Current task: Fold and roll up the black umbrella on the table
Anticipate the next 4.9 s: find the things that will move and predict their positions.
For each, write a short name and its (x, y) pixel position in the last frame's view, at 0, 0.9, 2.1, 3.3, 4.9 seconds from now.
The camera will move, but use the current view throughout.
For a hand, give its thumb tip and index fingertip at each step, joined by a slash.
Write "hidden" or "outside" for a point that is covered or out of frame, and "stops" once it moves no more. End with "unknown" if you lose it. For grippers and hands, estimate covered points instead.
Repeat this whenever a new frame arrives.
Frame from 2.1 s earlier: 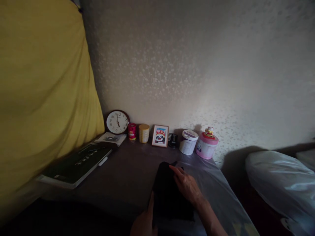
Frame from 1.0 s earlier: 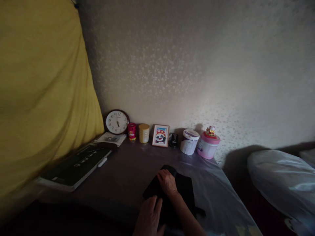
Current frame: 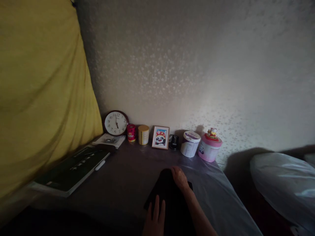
left hand: (153, 221)/(164, 202) outside/(161, 201) (163, 225)/(165, 202) (155, 226)/(160, 199) unknown
right hand: (173, 169)/(169, 169) (180, 192)/(180, 188) (150, 193)/(148, 198) (169, 166)/(166, 168) (158, 180)/(160, 176)

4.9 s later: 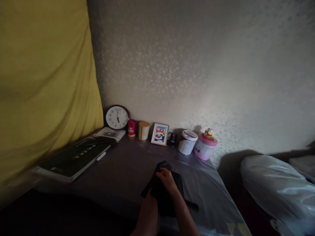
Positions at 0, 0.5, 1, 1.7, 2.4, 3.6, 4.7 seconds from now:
right hand: (157, 173)/(158, 169) (156, 175)/(154, 173) (153, 179)/(150, 177) (158, 168)/(155, 170) (184, 183)/(181, 184) unknown

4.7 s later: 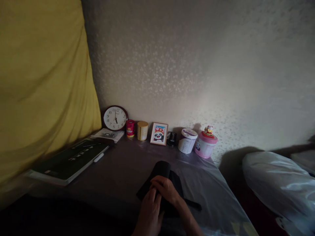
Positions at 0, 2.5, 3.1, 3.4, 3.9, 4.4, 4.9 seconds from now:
left hand: (156, 211)/(161, 192) (148, 218)/(152, 186) (150, 219)/(152, 187) (150, 219)/(154, 187) (151, 218)/(150, 194) (151, 212)/(160, 193) (148, 214)/(159, 191)

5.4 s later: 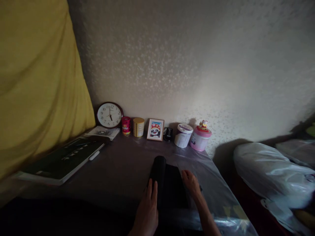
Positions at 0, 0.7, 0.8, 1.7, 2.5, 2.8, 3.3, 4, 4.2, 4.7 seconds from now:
left hand: (149, 209)/(156, 183) (149, 209)/(154, 183) (149, 209)/(154, 183) (150, 205)/(149, 191) (153, 203)/(157, 183) (152, 203)/(156, 182) (155, 202)/(156, 181) (149, 211)/(152, 183) (148, 211)/(151, 183) (149, 210)/(151, 189)
right hand: (183, 171)/(181, 172) (176, 173)/(175, 173) (174, 170)/(172, 169) (152, 167)/(149, 170) (151, 172)/(148, 175) (155, 159)/(152, 162) (181, 172)/(178, 176) (165, 169)/(164, 168) (158, 168)/(158, 164) (152, 171)/(150, 176)

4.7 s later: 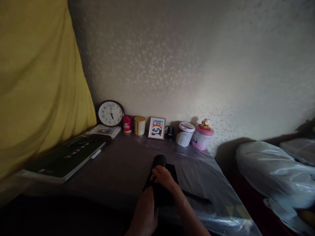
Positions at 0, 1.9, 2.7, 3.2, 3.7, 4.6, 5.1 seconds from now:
left hand: (151, 209)/(152, 188) (156, 206)/(156, 179) (151, 208)/(152, 181) (150, 206)/(151, 185) (152, 203)/(159, 186) (151, 206)/(153, 182) (151, 203)/(152, 180)

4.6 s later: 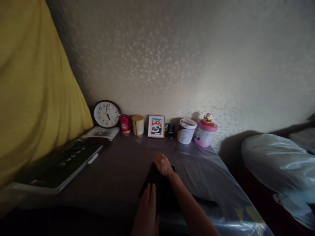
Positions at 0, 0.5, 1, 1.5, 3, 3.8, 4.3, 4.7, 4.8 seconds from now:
left hand: (153, 213)/(154, 186) (152, 210)/(153, 185) (153, 209)/(152, 184) (151, 209)/(150, 184) (149, 206)/(147, 187) stops
right hand: (154, 160)/(152, 164) (179, 166)/(176, 170) (168, 174)/(168, 170) (156, 171)/(158, 164) (149, 177)/(144, 178) (172, 162)/(170, 162) (164, 176)/(165, 168) (155, 174)/(157, 166) (154, 174)/(155, 166)

